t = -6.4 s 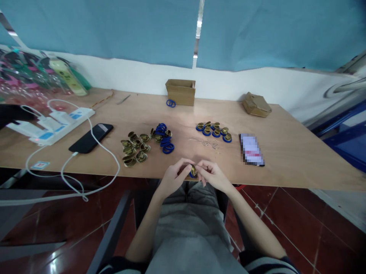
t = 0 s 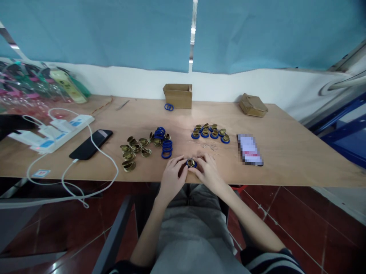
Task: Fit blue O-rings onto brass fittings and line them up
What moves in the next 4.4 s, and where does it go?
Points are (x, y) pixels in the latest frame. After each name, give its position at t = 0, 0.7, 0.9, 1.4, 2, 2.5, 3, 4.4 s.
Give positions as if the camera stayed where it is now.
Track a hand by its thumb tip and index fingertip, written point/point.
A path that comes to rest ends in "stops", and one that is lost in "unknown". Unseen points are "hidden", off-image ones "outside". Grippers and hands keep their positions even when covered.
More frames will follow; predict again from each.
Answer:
brass fitting: (190, 163) (192, 165) (192, 166) (192, 166) (191, 168) (191, 170) (192, 171) (193, 166)
left hand: (185, 166)/(189, 160) (185, 167)/(189, 164) (185, 167)/(189, 165) (186, 168)/(189, 167) (186, 169)/(189, 169) (186, 167)/(189, 168) (186, 168)/(189, 170) (188, 170)/(189, 163)
right hand: (190, 167)/(192, 160) (191, 171)/(191, 160) (195, 171)/(192, 160) (196, 171)/(192, 161) (196, 173)/(192, 164) (196, 170)/(191, 166) (196, 170)/(192, 168) (197, 166)/(194, 162)

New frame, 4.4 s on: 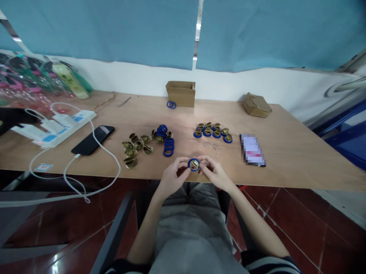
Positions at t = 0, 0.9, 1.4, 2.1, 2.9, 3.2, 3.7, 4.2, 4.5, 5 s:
right hand: (199, 164)/(195, 161) (199, 166)/(194, 162) (199, 165)/(195, 165) (199, 165)/(194, 163) (199, 166)/(197, 161) (219, 156)/(218, 154) (215, 155)/(220, 153) (215, 156)/(220, 154) stops

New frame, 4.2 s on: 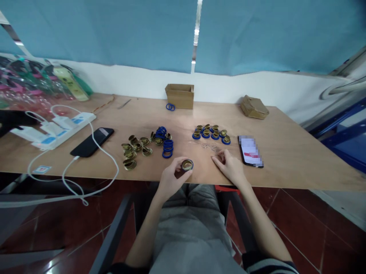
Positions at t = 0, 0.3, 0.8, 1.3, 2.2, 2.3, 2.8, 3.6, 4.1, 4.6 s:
right hand: (213, 157)/(218, 156) (213, 158)/(219, 158) (213, 158)/(219, 158) (213, 157)/(221, 158) (214, 157)/(222, 159) (215, 158)/(222, 159) (215, 157)/(224, 158) (217, 159)/(224, 160) (218, 159)/(224, 163) (216, 159)/(219, 163)

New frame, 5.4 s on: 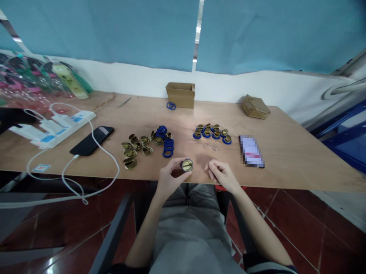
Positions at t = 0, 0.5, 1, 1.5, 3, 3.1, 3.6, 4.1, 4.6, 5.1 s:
brass fitting: (187, 165) (188, 167) (197, 170) (197, 171) (198, 174) (199, 173) (197, 177) (192, 179) stops
blue O-ring: (187, 165) (187, 167) (197, 170) (198, 171) hidden hidden hidden (196, 175) stops
left hand: (190, 172)/(186, 160) (191, 174)/(187, 161) (200, 174)/(199, 164) (201, 175)/(201, 164) (197, 176)/(204, 164) (196, 175)/(203, 164) (195, 175)/(202, 169) (193, 177)/(194, 174) stops
right hand: (209, 163)/(206, 172) (205, 168)/(206, 177) (205, 171)/(205, 179) (202, 175)/(206, 179) (197, 178)/(203, 178) (196, 178)/(202, 178) (196, 178)/(199, 180) (197, 180)/(196, 183) stops

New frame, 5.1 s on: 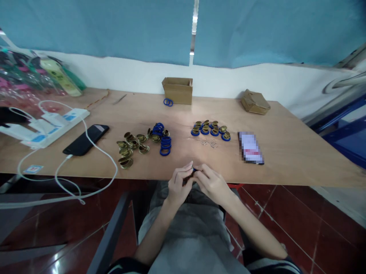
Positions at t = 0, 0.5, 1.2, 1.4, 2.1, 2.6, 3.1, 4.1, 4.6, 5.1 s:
brass fitting: (190, 177) (192, 177) (194, 171) (194, 173) (190, 166) (190, 140) (190, 123) stops
blue O-ring: (194, 172) (194, 172) (193, 171) (194, 170) (190, 168) (185, 135) (190, 126) stops
brass fitting: (126, 163) (126, 163) (126, 163) (126, 163) (126, 163) (126, 163) (125, 163) (124, 163) (153, 167) (168, 170)
blue O-ring: (165, 152) (165, 152) (165, 152) (165, 152) (165, 152) (165, 152) (165, 152) (165, 152) (164, 153) (176, 153)
left hand: (191, 173)/(192, 172) (194, 173)/(195, 172) (196, 173)/(193, 167) (195, 174)/(194, 168) (196, 171)/(188, 158) (185, 139)/(184, 132) (192, 121)/(189, 117) (134, 161)/(118, 154) (159, 166)/(152, 159) (172, 170)/(168, 162)
right hand: (195, 176)/(194, 180) (198, 175)/(197, 181) (197, 176)/(196, 165) (199, 174)/(196, 167) (200, 164)/(200, 163) (200, 165)/(199, 166) (200, 166)/(198, 168) (197, 167)/(195, 170) (174, 158)/(170, 154) (182, 156)/(178, 155)

